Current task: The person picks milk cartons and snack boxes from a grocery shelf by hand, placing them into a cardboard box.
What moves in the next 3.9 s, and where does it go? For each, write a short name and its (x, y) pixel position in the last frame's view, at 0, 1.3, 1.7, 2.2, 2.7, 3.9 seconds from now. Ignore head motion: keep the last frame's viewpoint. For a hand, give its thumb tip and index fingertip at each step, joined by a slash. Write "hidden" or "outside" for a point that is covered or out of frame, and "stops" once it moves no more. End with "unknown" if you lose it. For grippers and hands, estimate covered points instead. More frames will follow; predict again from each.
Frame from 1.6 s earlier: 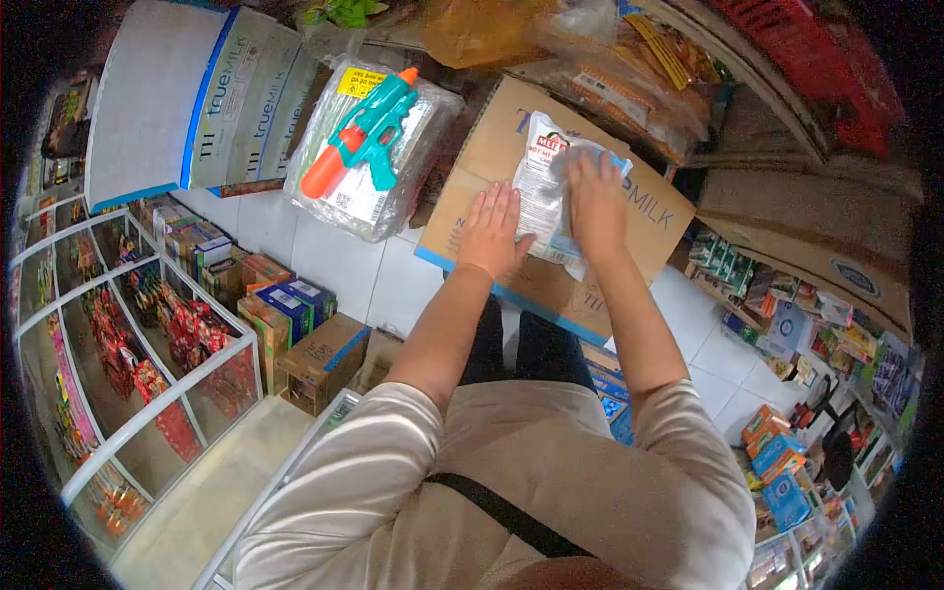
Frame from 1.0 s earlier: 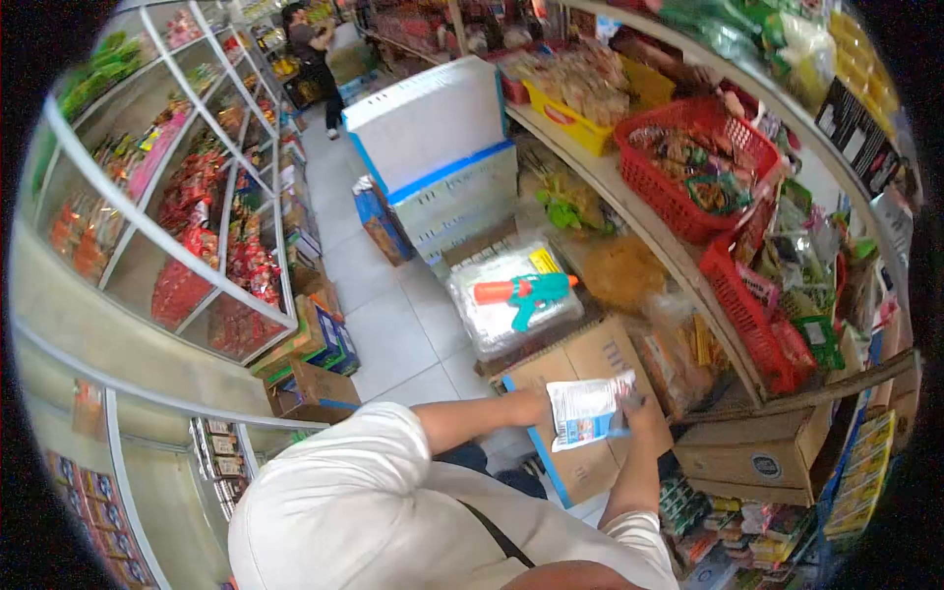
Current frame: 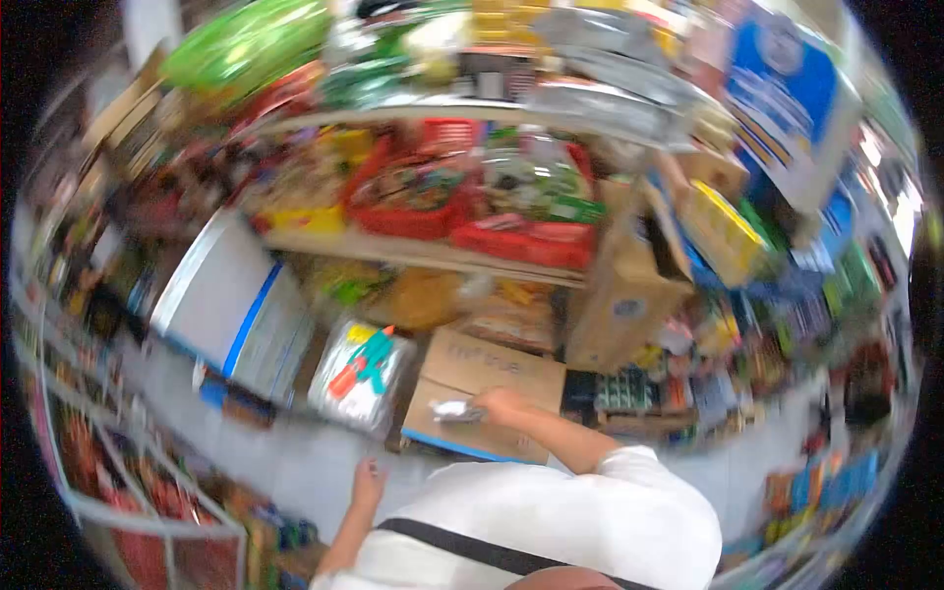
blue and white flour bag: (453, 410) (454, 435) (426, 451) (399, 448) (412, 443) (369, 460)
gray cleaning cloth: (472, 410) (467, 436) (471, 432) (445, 417) (449, 420) (423, 404)
left hand: (389, 468)/(379, 461) (453, 440)/(446, 439) (409, 456)/(411, 451) (367, 471)/(370, 470) (372, 455)/(363, 443) (361, 473)/(361, 472)
right hand: (485, 414)/(472, 404) (473, 444)/(458, 426) (478, 432)/(463, 425) (459, 423)/(434, 406) (451, 427)/(438, 420) (432, 425)/(425, 394)

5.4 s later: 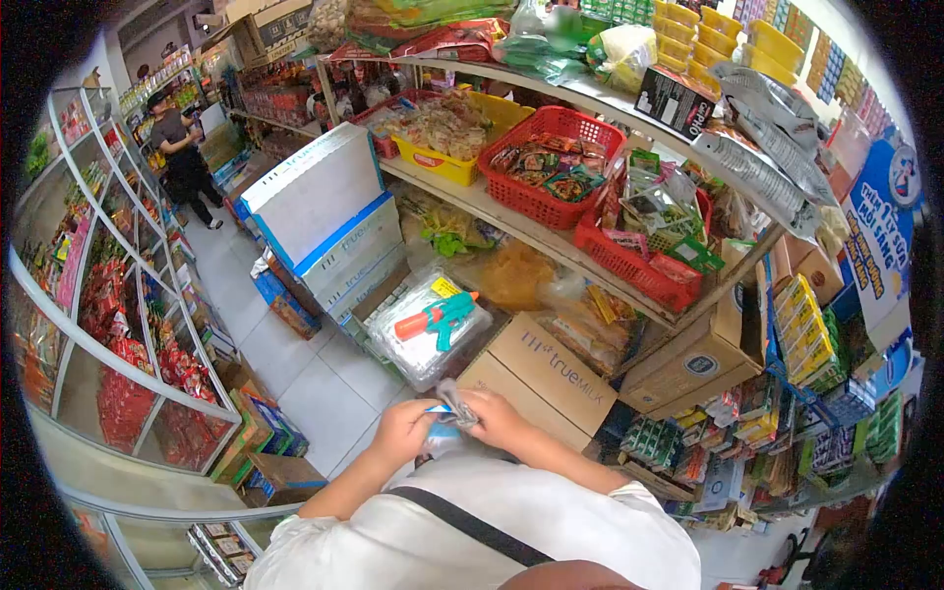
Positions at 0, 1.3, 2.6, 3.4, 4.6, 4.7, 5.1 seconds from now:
blue and white flour bag: (443, 419) (452, 383) (508, 472) (536, 471) (535, 466) (540, 458) (591, 412)
gray cleaning cloth: (456, 403) hidden (533, 487) (549, 466) (551, 459) (560, 453) (631, 438)
left hand: (433, 420)/(443, 409) (355, 351)/(371, 349) (472, 454)/(511, 443) (502, 438)/(543, 437) (497, 445)/(538, 440) (499, 443)/(537, 441) (522, 442)/(553, 436)
right hand: (461, 424)/(453, 395) (461, 408)/(472, 388) (527, 476)/(515, 459) (551, 465)/(541, 452) (550, 467)/(549, 448) (555, 457)/(554, 439) (625, 431)/(624, 398)

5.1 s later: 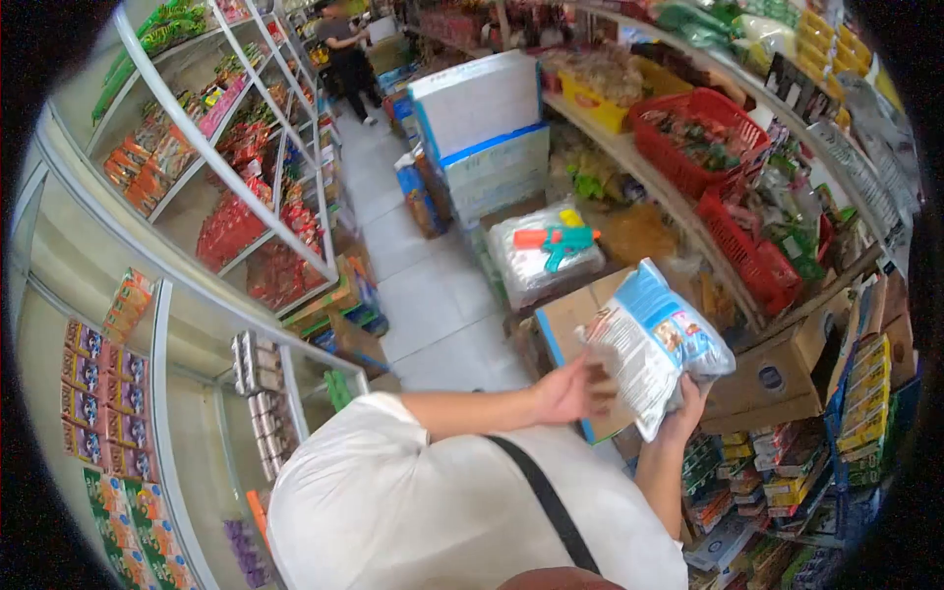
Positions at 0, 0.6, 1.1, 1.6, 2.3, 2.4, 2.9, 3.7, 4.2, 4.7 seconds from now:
blue and white flour bag: (656, 345) (571, 339) (593, 336) (593, 306) (586, 392) (594, 390) (560, 342) (615, 341) (596, 355) (573, 329)
gray cleaning cloth: (681, 392) (649, 359) (640, 318) (619, 369) (608, 350) (606, 347) (596, 331) (606, 319) (612, 311) (608, 296)
left hand: (583, 348)/(613, 368) (565, 324)/(582, 325) (580, 328)/(604, 329) (575, 330)/(580, 317) (561, 412)/(587, 379) (562, 411)/(590, 375) (566, 346)/(578, 347) (581, 321)/(571, 294) (582, 315)/(624, 330) (566, 305)/(601, 307)
right hand: (679, 378)/(691, 351) (646, 362)/(656, 343) (622, 338)/(632, 316) (603, 380)/(615, 356) (595, 408)/(596, 386) (609, 401)/(612, 378) (590, 368)/(607, 336) (629, 360)/(633, 346) (607, 339)/(616, 296) (610, 330)/(622, 281)

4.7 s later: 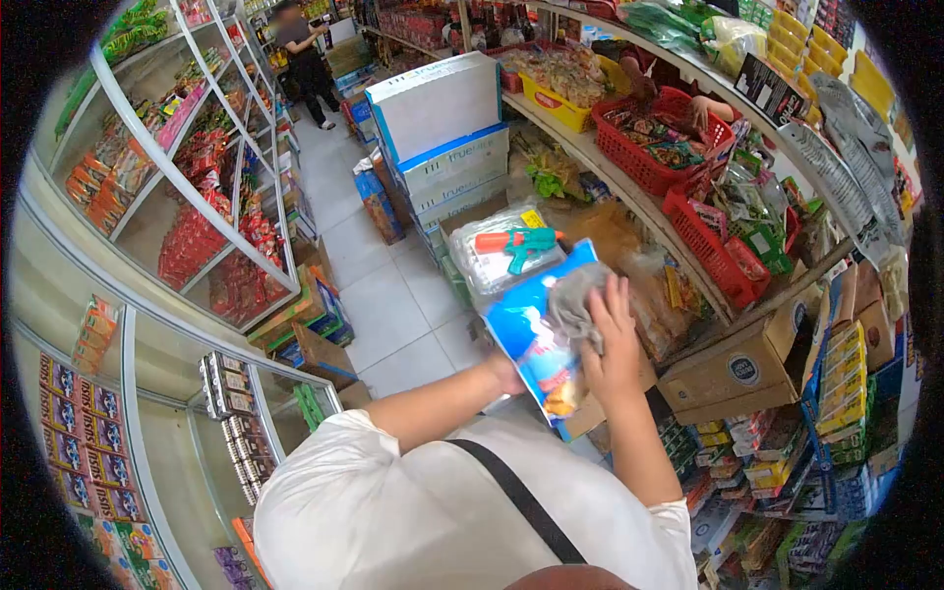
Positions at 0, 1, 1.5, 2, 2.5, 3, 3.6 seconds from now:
blue and white flour bag: (543, 336) (502, 306) (578, 382) (576, 374) (554, 363) (565, 368) (583, 409)
gray cleaning cloth: (578, 305) (601, 396) (586, 432) (631, 416) (611, 422) (590, 427) (621, 415)
left hand: (534, 314)/(570, 313) (484, 279)/(523, 276) (557, 364)/(555, 359) (552, 357)/(560, 367) (542, 347)/(558, 356) (530, 342)/(548, 360) (563, 431)/(581, 406)
right hand: (581, 338)/(592, 290) (588, 397)/(591, 388) (591, 417)/(596, 394) (657, 387)/(660, 378) (588, 359)/(593, 344) (622, 376)/(602, 364) (609, 416)/(608, 390)

